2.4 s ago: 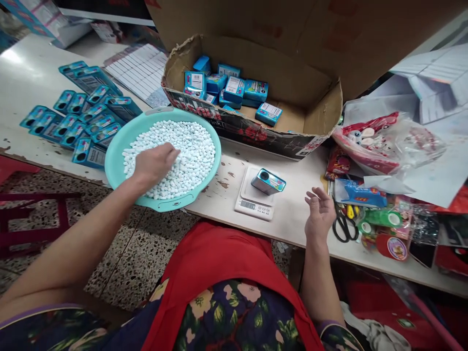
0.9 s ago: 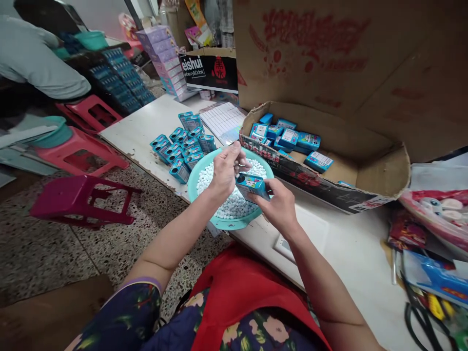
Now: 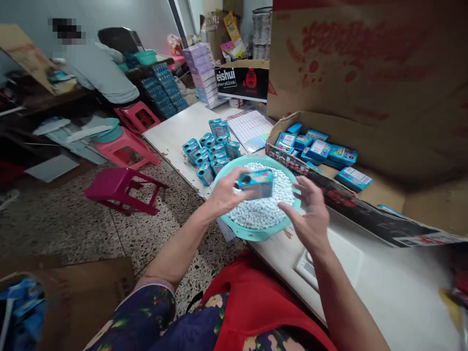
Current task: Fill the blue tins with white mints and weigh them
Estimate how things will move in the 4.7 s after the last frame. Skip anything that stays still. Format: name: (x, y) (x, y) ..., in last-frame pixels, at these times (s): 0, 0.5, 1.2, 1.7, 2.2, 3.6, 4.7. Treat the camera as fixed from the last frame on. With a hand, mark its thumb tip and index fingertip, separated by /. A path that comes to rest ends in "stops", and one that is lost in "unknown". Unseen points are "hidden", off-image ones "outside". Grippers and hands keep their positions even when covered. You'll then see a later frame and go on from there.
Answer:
blue mint tin: (255, 183) (188, 164) (193, 162) (193, 162) (193, 162) hidden hidden
blue mint tin: (353, 179) (353, 179) (385, 163) (345, 210) (416, 320) (299, 200) (264, 185)
left hand: (250, 189)/(247, 172) (198, 167)/(186, 164) (241, 188)/(237, 179) (263, 186)/(255, 181) (256, 171)/(254, 176) (240, 167)/(240, 169) (261, 146)/(253, 151)
right hand: (284, 202)/(299, 181) (364, 173)/(376, 173) (374, 185)/(383, 158) (373, 211)/(336, 203) (427, 325)/(436, 307) (299, 190)/(304, 182) (253, 183)/(260, 177)

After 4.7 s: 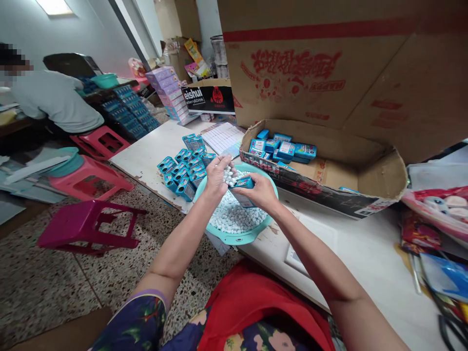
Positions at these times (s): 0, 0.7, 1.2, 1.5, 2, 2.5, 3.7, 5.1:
blue mint tin: (244, 189) (244, 187) (255, 188) (262, 187) (259, 191) (242, 185) (245, 186) (246, 192)
right hand: (233, 189)/(239, 183) (234, 190)/(239, 182) (245, 192)/(250, 180) (255, 189)/(261, 178) (253, 189)/(259, 181) (235, 188)/(240, 180) (236, 188)/(242, 180) (239, 193)/(245, 183)

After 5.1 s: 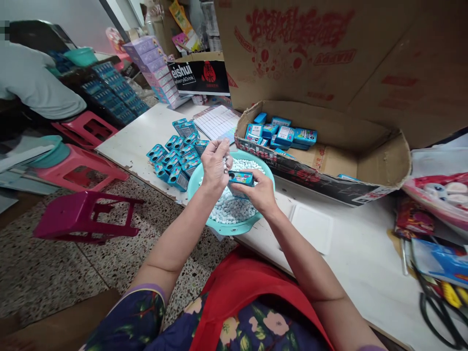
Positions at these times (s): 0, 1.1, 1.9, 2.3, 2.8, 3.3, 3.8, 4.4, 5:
blue mint tin: (241, 182) (327, 224) (327, 224) (327, 224) (327, 224) (327, 224) (327, 224) (327, 224) (317, 215)
left hand: (231, 136)/(224, 148) (241, 197)/(237, 188) (230, 175)/(227, 178) (282, 199)/(280, 196) (320, 213)/(323, 219) (319, 213)/(328, 221) (326, 215)/(332, 217) (260, 195)/(257, 196) (284, 193)/(283, 192)
right hand: (232, 184)/(239, 172) (321, 225)/(330, 216) (376, 246)/(377, 243) (360, 240)/(361, 237) (382, 265)/(385, 262) (381, 263)/(382, 259) (379, 263)/(380, 259) (380, 265)/(382, 262) (317, 220)/(324, 212)

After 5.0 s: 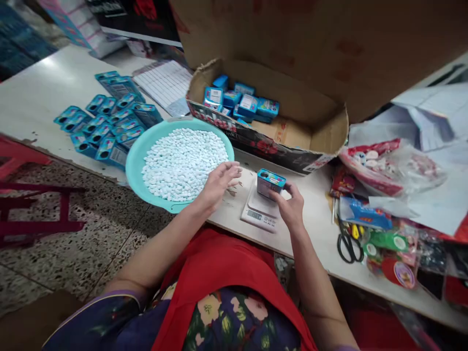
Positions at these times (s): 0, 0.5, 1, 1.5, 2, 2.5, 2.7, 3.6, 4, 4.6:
blue mint tin: (271, 184) (229, 160) (274, 189) (274, 193) (273, 193) (273, 193) (272, 193) (62, 144) hidden hidden
left hand: (237, 163)/(237, 163) (200, 143)/(209, 144) (183, 151)/(183, 148) (189, 153)/(189, 152) (189, 155)/(187, 155) (190, 159)/(191, 159) (200, 163)/(198, 159) (76, 150)/(54, 142) (76, 191)/(33, 187) (102, 198)/(47, 193)
right hand: (270, 189)/(277, 181) (228, 167)/(233, 152) (275, 194)/(284, 187) (278, 205)/(292, 192) (310, 215)/(311, 211) (284, 207)/(292, 198) (275, 201)/(283, 194) (270, 186)/(276, 181) (275, 201)/(281, 190) (313, 145)/(375, 71)

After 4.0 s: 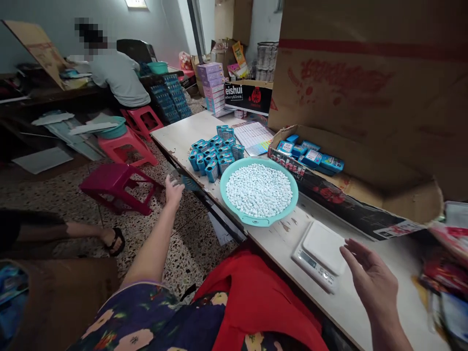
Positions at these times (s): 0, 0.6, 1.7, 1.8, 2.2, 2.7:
bunch of blue tins: (215, 155) (215, 155) (208, 152) (206, 150) (196, 139) (188, 127)
left hand: (185, 185)/(169, 176) (195, 194)/(174, 181) (211, 177)/(192, 164) (208, 174)/(190, 162) (196, 161)/(179, 148) (189, 141)/(172, 130)
right hand: (344, 246)/(349, 240) (406, 193)/(460, 158) (222, 164)/(230, 155) (217, 160)/(229, 153) (200, 149)/(217, 143) (194, 137)/(204, 127)

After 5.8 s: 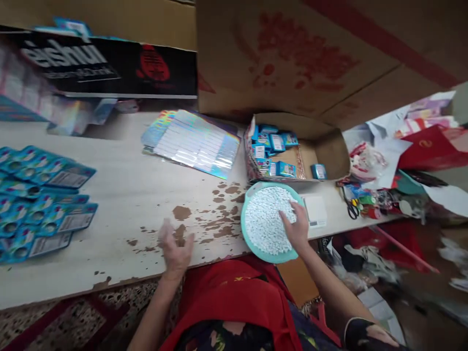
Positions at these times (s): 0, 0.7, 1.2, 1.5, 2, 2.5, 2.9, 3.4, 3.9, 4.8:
blue mint tin: (286, 170) (286, 170) (281, 170) (297, 157) (333, 205) (326, 228) (304, 227) (312, 221) (298, 220) (299, 219)
left hand: (192, 236)/(166, 222) (280, 211)/(276, 212) (269, 210)/(265, 212) (272, 207)/(269, 211) (273, 203)/(270, 203) (268, 200)/(265, 203) (265, 202)/(271, 206) (274, 202)/(271, 208) (302, 201)/(295, 207) (307, 207)/(301, 214)
right hand: (281, 212)/(287, 202) (305, 210)/(301, 205) (286, 171)/(284, 160) (296, 162)/(299, 159) (346, 207)/(344, 201) (332, 241)/(328, 223) (308, 235)/(306, 223) (317, 221)/(315, 214) (301, 225)/(298, 215) (303, 226)/(298, 216)

